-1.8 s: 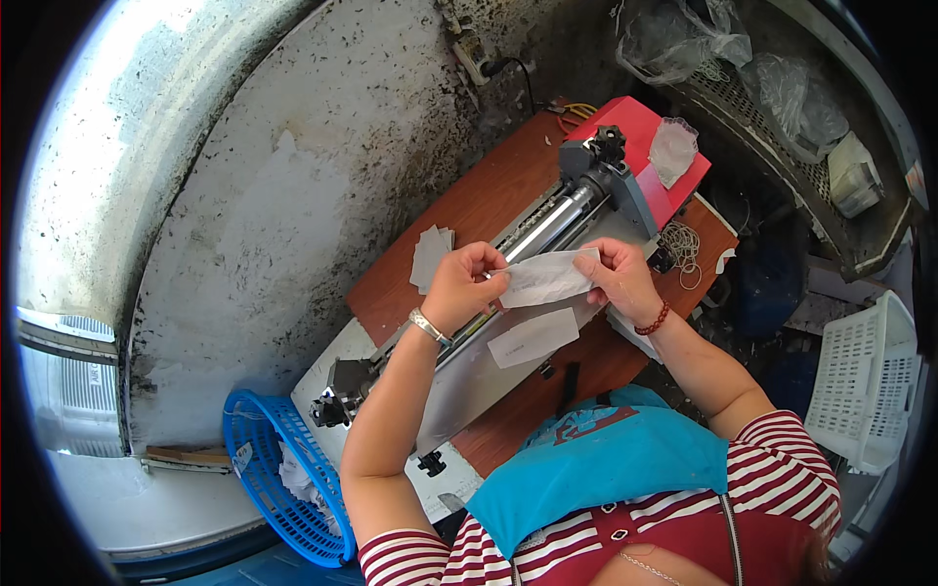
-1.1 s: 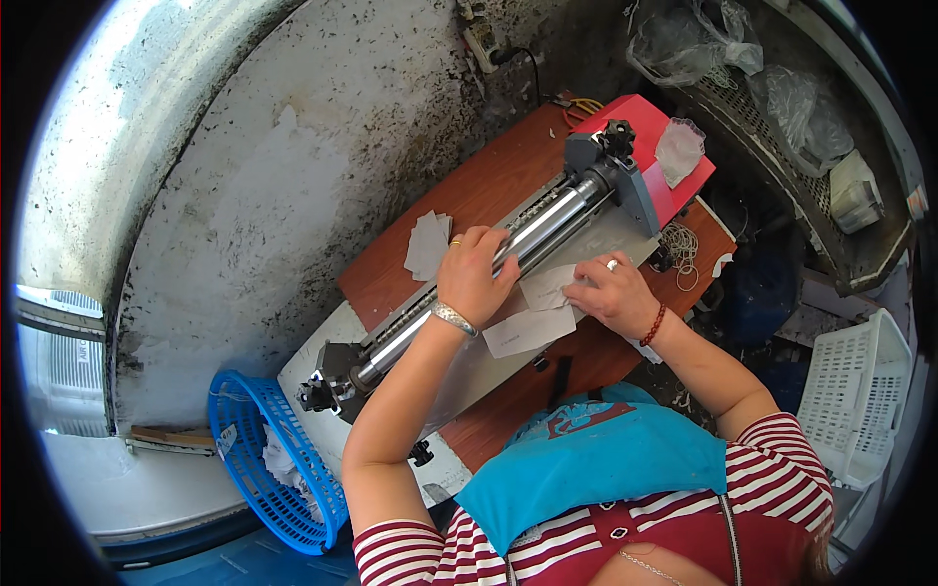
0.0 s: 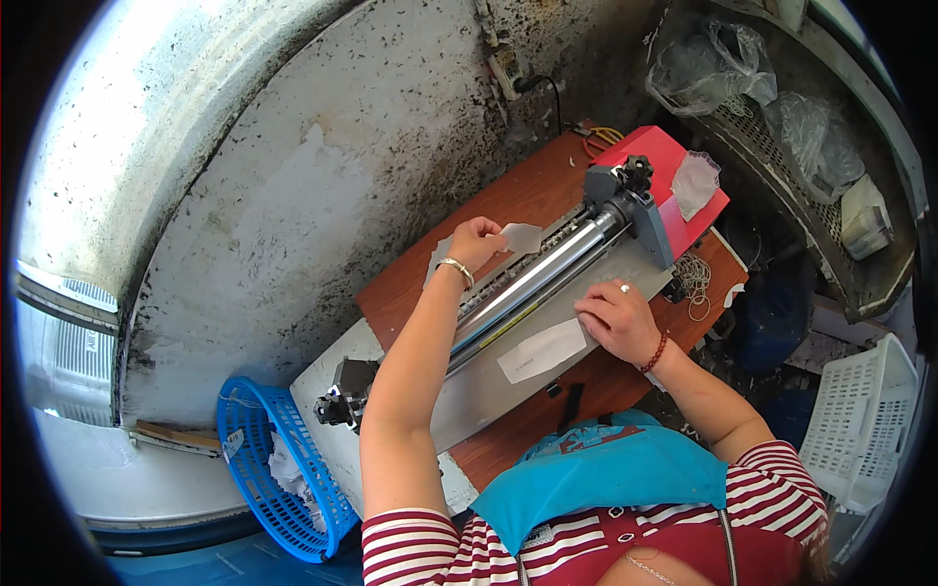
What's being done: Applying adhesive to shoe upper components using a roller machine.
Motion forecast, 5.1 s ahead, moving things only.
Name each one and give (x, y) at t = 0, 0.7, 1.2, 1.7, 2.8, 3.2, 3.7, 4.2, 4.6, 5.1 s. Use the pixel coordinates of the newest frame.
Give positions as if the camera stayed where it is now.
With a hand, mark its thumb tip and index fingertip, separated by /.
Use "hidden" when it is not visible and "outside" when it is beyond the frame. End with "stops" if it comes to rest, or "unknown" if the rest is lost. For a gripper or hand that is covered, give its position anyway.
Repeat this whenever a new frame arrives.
white fabric shoe piece: (519, 237) (567, 311) (576, 330) (589, 330) (596, 328) (597, 337) (592, 340) (596, 330) (583, 327) (579, 331)
left hand: (506, 241)/(501, 234) (527, 285)/(533, 281) (554, 319)/(561, 301) (557, 338)/(563, 298) (558, 331)/(561, 324) (555, 337)/(558, 344) (546, 343)/(544, 352) (560, 321)/(573, 324) (539, 307)/(549, 316) (535, 302)/(543, 311)
right hand: (589, 318)/(584, 307) (583, 296)/(578, 292) (588, 310)/(579, 305) (593, 313)/(585, 308) (614, 308)/(601, 309) (614, 311)/(604, 312) (608, 325)/(599, 328) (615, 310)/(601, 314) (604, 314)/(596, 308) (596, 317)/(594, 307)

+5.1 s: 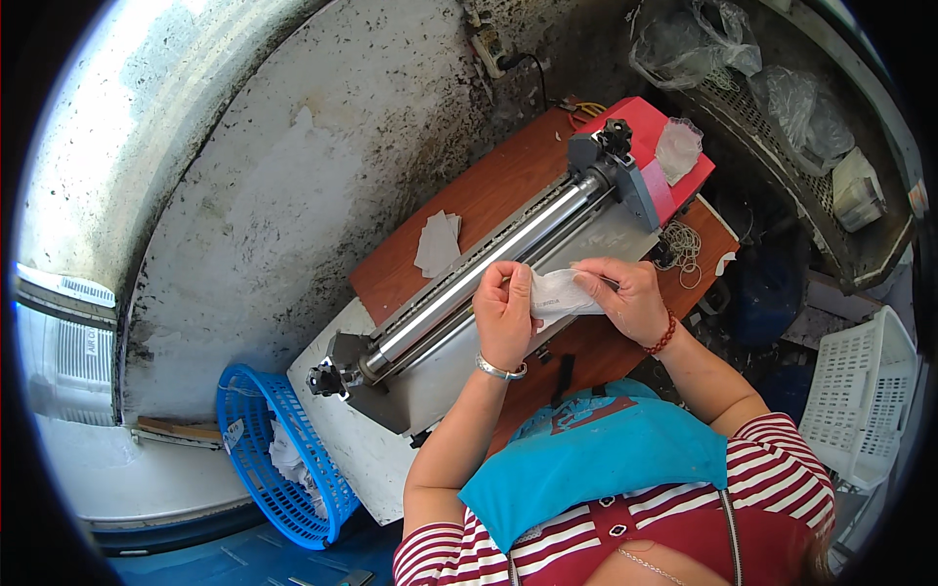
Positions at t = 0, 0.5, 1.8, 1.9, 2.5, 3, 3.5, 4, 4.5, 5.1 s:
white fabric shoe piece: (564, 293) (562, 288) (551, 306) (549, 306) (545, 305) (552, 333) (535, 318) (552, 354) (532, 352) (541, 372)
left hand: (520, 265)/(528, 275) (548, 304)/(529, 269) (533, 319)/(521, 277) (532, 318)/(518, 277) (533, 313)/(510, 274) (528, 333)/(496, 289) (529, 337)/(494, 292) (542, 353)/(549, 308) (539, 352)/(541, 305) (536, 368)/(527, 311)
right hand: (580, 278)/(579, 269) (581, 309)/(564, 272) (579, 317)/(553, 288) (580, 312)/(556, 287) (568, 350)/(546, 324) (571, 337)/(567, 348) (568, 341)/(556, 338) (577, 332)/(558, 319) (555, 343)/(555, 338) (565, 322)/(555, 307)

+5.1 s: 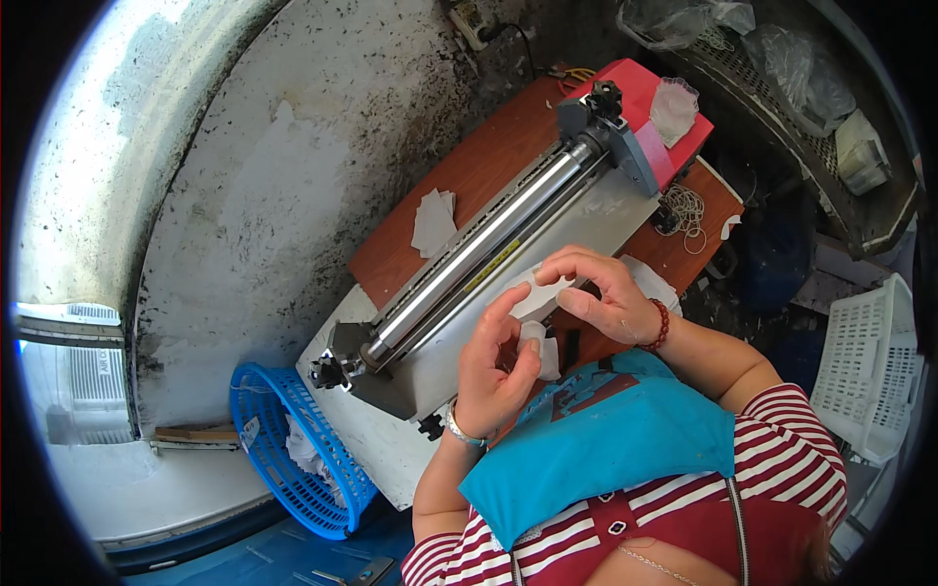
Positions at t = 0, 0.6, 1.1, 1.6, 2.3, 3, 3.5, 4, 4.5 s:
white fabric shoe piece: (539, 350) (549, 328) (463, 246) (438, 224) hidden hidden hidden hidden hidden
white fabric shoe piece: (536, 294) (536, 294) (516, 275) (503, 262) (523, 252) (536, 259) (491, 208) (415, 204) hidden
left hand: (534, 346)/(520, 287) (528, 325)/(524, 307) (424, 225)/(423, 226) (429, 232)/(432, 227) (462, 227)/(465, 223) (479, 225)/(483, 225) (483, 217)/(480, 213) (410, 212)/(411, 201) (424, 245)/(427, 230)
right hand: (560, 297)/(550, 281) (541, 320)/(541, 313) (553, 289)/(544, 284) (559, 285)/(550, 275) (565, 285)/(552, 273) (563, 292)/(567, 290) (561, 279)/(557, 275) (643, 303)/(637, 290) (653, 287)/(664, 262)

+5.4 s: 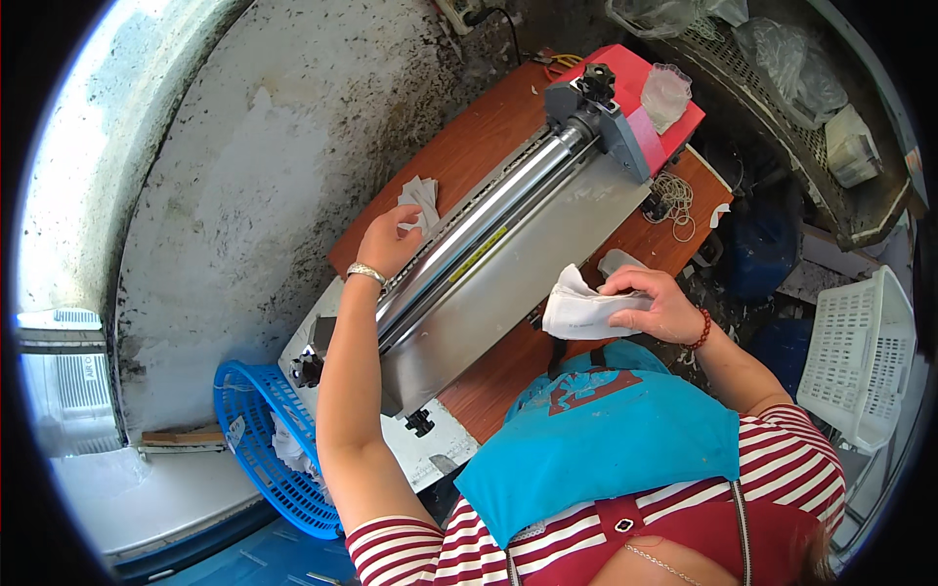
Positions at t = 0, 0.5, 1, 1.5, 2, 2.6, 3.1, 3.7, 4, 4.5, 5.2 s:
stack of white fabric pieces: (592, 309) (500, 304) stops
white fabric shoe piece: hidden hidden hidden (539, 272) (483, 198) (417, 215) hidden hidden hidden hidden hidden
white fabric shoe piece: hidden hidden hidden hidden hidden hidden (522, 279) (470, 197) (389, 174) hidden hidden
white fabric shoe piece: hidden hidden hidden hidden hidden hidden hidden hidden hidden (543, 277) (445, 190)
left hand: (415, 231)/(416, 211) (415, 233)/(415, 213) (442, 223)/(444, 203) (460, 210)/(463, 200) (474, 201)/(472, 201) (403, 229)/(405, 215) (430, 215)/(429, 212) (452, 198)/(450, 194) (390, 190)/(386, 183) (427, 223)/(424, 218) (427, 187)/(426, 180)
right hand: (612, 322)/(606, 295) (518, 298)/(513, 276) (519, 287)/(517, 278) (548, 247)/(551, 248) (542, 229)/(547, 226) (530, 297)/(521, 279) (545, 265)/(545, 261) (527, 291)/(524, 276) (523, 299)/(519, 285) (556, 262)/(562, 262) (524, 304)/(518, 282)

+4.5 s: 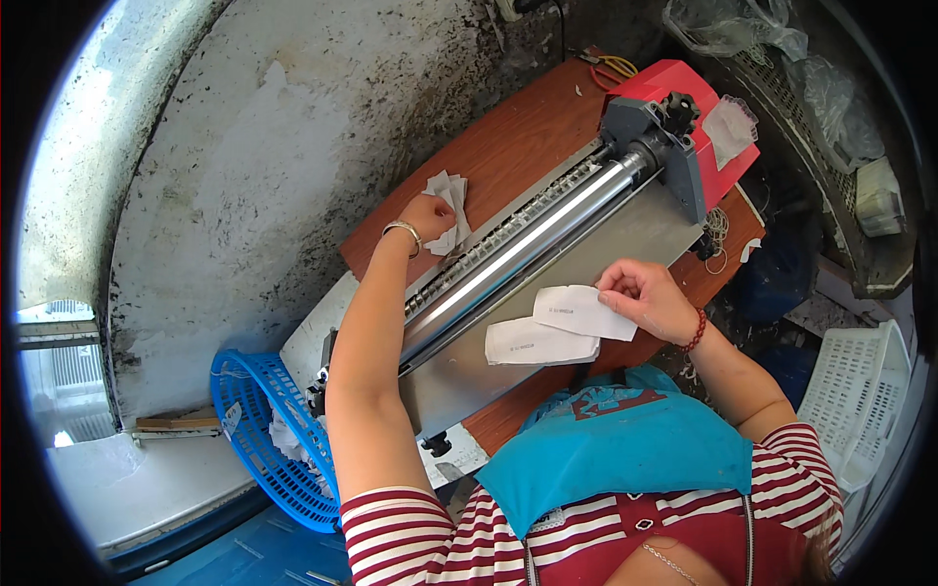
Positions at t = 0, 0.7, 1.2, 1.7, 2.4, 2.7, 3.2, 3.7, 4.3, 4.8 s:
white fabric shoe piece: (583, 312) (475, 194) (434, 212) (443, 214) hidden hidden hidden hidden hidden hidden
white fabric shoe piece: hidden hidden hidden hidden (579, 302) (576, 299) (579, 297) (581, 293) (579, 291) (596, 271)
left hand: (451, 226)/(447, 219) (456, 189)/(454, 181) (431, 226)/(429, 216) (449, 229)/(446, 205) (461, 201)/(458, 192) (483, 202)/(484, 191) (495, 217)/(498, 201) (505, 218)/(508, 201) (511, 215)/(514, 200) (527, 204)/(527, 200)
right hand: (599, 298)/(604, 298) (561, 340)/(559, 318) (559, 340)/(559, 326) (559, 337)/(561, 328) (600, 288)/(593, 276) (593, 292)/(595, 285) (607, 305)/(610, 293) (617, 310)/(620, 289) (615, 287)/(620, 282) (627, 262)/(631, 263)

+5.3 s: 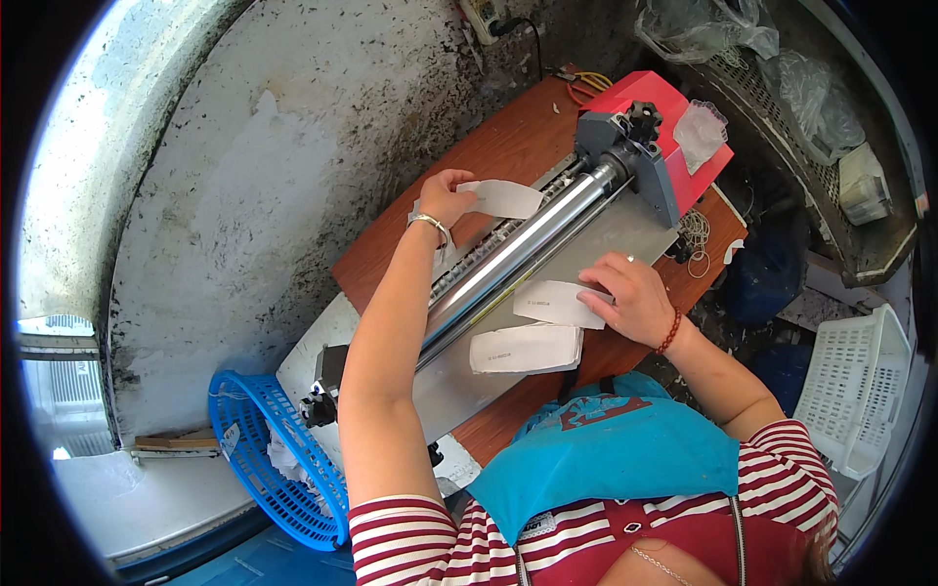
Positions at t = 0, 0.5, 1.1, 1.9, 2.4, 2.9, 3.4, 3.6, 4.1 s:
white fabric shoe piece: (500, 198) (426, 231) hidden hidden hidden hidden hidden hidden hidden
white fabric shoe piece: (561, 303) (557, 309) (506, 230) (425, 232) hidden hidden hidden hidden hidden
white fabric shoe piece: hidden hidden hidden hidden (560, 281) (453, 196) (422, 236) hidden hidden
white fabric shoe piece: hidden hidden hidden hidden hidden hidden hidden (532, 342) (566, 286)
left hand: (477, 193)/(476, 185) (430, 250)/(432, 237) (502, 228)/(500, 219) (420, 258)/(419, 243) (496, 234)/(494, 234) (435, 205)/(433, 200) (418, 260)/(416, 245) (430, 245)/(430, 232) (505, 231)/(505, 225)
right hand: (590, 293)/(593, 278) (590, 297)/(592, 292) (580, 279)/(585, 272) (559, 336)/(557, 326) (583, 267)/(582, 268) (557, 340)/(553, 323) (557, 335)/(558, 328) (563, 329)/(567, 322) (584, 264)/(589, 265)

